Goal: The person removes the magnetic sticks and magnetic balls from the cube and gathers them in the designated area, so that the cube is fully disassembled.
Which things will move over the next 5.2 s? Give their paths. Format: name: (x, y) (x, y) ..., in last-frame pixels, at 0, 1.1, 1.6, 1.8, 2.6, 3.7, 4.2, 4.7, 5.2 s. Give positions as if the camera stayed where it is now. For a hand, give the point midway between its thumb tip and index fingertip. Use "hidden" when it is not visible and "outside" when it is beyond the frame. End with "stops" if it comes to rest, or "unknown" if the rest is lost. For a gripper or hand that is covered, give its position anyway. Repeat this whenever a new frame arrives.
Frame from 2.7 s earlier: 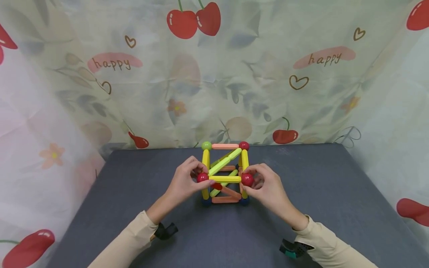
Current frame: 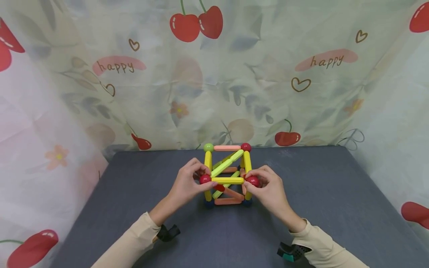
red magnetic ball: (253, 182) (254, 179) (254, 181) (254, 180) (257, 176) (277, 158) (279, 161) (276, 160) (276, 159)
right hand: (243, 178) (246, 176) (249, 180) (250, 180) (252, 176) (271, 156) stops

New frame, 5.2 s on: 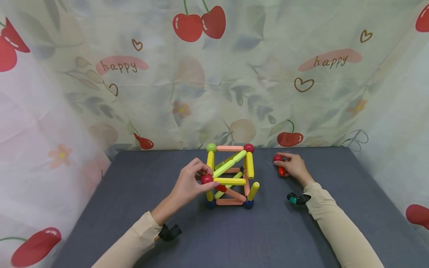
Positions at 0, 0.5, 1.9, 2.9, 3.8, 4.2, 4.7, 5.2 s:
short red magnetic stick: (282, 171) (283, 173) (286, 186) stops
yellow magnetic stick: (229, 181) (229, 181) (229, 181) (229, 181) (230, 182) (230, 184) (232, 185) (247, 184)
right hand: (274, 157) (276, 157) (279, 176) (282, 178) (222, 178) (218, 182) (219, 183) (234, 174)

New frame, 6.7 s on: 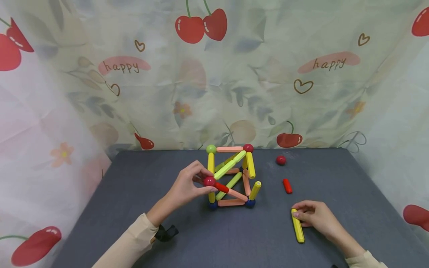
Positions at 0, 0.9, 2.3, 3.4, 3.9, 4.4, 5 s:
yellow magnetic stick: (255, 191) (255, 191) (255, 188) (290, 197) (309, 216) (306, 226) (305, 226)
right hand: (288, 209) (290, 206) (250, 182) (283, 184) (300, 202) (297, 210) (296, 209)

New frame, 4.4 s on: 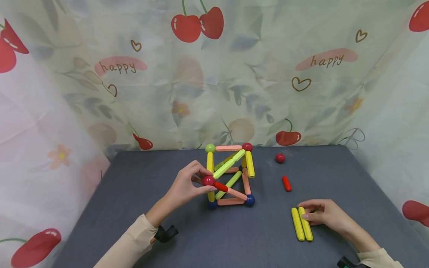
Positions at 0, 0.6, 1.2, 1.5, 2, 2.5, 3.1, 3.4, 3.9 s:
yellow magnetic stick: (250, 164) (250, 164) (250, 164) (249, 165) (256, 164) (281, 182) (313, 219) (311, 223) (310, 224)
right hand: (297, 208) (295, 207) (255, 153) (249, 151) (251, 152) (274, 168) (302, 202) (301, 206) (299, 207)

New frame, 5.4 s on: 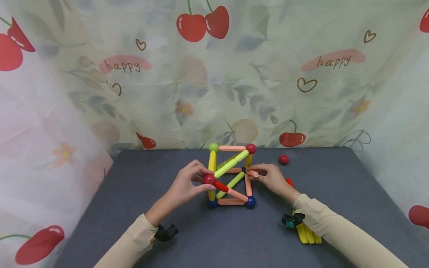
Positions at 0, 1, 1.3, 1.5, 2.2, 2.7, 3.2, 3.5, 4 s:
pink magnetic stick: (253, 173) (301, 196) (319, 216) (320, 221) (319, 226) stops
right hand: (248, 171) (294, 184) (310, 200) (311, 206) (309, 210) (308, 210) (309, 210) (310, 205) (287, 186)

